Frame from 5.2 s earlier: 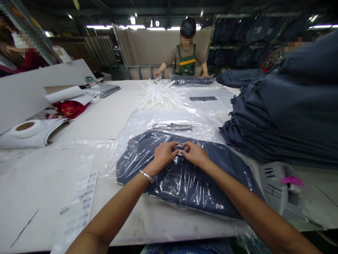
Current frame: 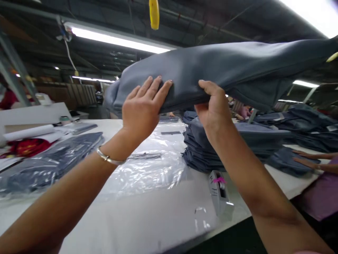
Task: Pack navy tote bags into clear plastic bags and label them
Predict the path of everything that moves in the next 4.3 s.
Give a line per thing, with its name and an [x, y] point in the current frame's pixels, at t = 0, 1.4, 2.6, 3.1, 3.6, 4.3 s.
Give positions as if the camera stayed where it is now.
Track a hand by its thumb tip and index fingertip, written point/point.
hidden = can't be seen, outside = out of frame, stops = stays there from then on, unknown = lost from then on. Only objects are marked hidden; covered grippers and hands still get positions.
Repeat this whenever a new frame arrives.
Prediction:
navy tote bag with hang tag: [206, 76] [156, 222] [161, 220] [167, 221] stops
left hand: [161, 108]/[172, 82] [97, 209]/[111, 198] [127, 186]/[123, 188] [124, 188]/[121, 184] [115, 191]/[117, 185] [128, 214]/[133, 212]

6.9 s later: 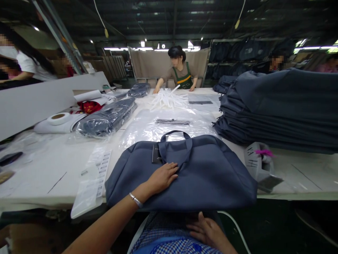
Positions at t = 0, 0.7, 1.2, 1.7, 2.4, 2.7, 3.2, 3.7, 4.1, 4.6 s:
navy tote bag with hang tag: [181, 174] [183, 167] [231, 53] [182, 167] [175, 174] [176, 173] [174, 172] [178, 172] [182, 165] [185, 167]
left hand: [177, 176]/[180, 169] [178, 164]/[180, 160] [191, 114]/[202, 109] [180, 175]/[191, 173] [175, 181]/[178, 167] [174, 181]/[178, 167] [173, 181]/[177, 168] [164, 178]/[175, 164] [159, 134]/[163, 133] [172, 139]/[171, 139]
right hand: [200, 210]/[188, 220] [186, 188]/[182, 182] [207, 129]/[213, 128] [177, 187]/[162, 175] [181, 139]/[179, 137] [178, 136]/[179, 130] [181, 155]/[173, 148] [159, 150]/[162, 156] [163, 148]/[165, 158] [162, 152]/[163, 161]

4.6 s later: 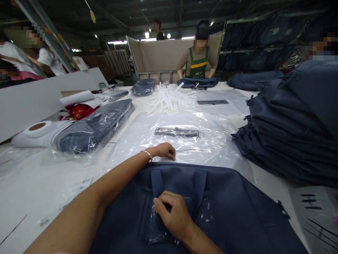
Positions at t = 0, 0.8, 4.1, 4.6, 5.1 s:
navy tote bag with hang tag: [193, 213] [177, 224] [177, 224] [188, 238] [188, 234]
clear plastic bag: hidden [167, 141] [179, 163] [184, 175] [183, 189]
left hand: [174, 160]/[173, 159] [175, 136]/[177, 139] unknown
right hand: [155, 200]/[157, 215] [180, 152]/[182, 132] [307, 224]/[295, 209] outside/[315, 238] outside

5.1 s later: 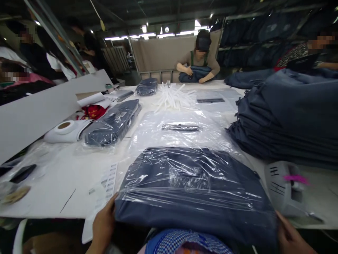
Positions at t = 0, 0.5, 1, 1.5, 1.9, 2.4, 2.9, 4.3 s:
navy tote bag with hang tag: [193, 194] [184, 188] [180, 189] [178, 188] [176, 178] [175, 162] [177, 162] [188, 171]
clear plastic bag: [187, 169] [187, 168] [188, 174] [185, 176] [184, 167] [180, 158] [182, 152] [188, 176]
left hand: [116, 208]/[118, 196] [155, 196]/[158, 179] [188, 216]/[193, 198] [194, 225]/[206, 212] [186, 189]/[197, 173] [190, 162]/[193, 149] [187, 165]/[192, 151] [185, 199]/[191, 186]
right hand: [277, 226]/[276, 214] [246, 219]/[240, 200] [243, 250]/[232, 249] [226, 245]/[215, 232] [218, 227]/[208, 207] unknown

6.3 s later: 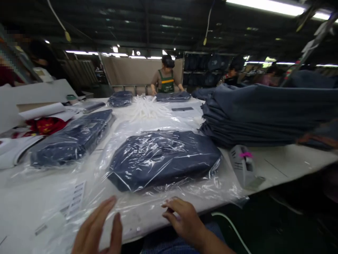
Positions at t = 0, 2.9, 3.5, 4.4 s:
clear plastic bag: [165, 169] [170, 179] [172, 172] [169, 172]
left hand: [114, 217]/[108, 201] [70, 222]/[84, 197] [134, 178]/[132, 165] [133, 181]/[135, 173]
right hand: [164, 214]/[161, 207] [241, 173]/[234, 157] [194, 163]/[192, 154] unknown

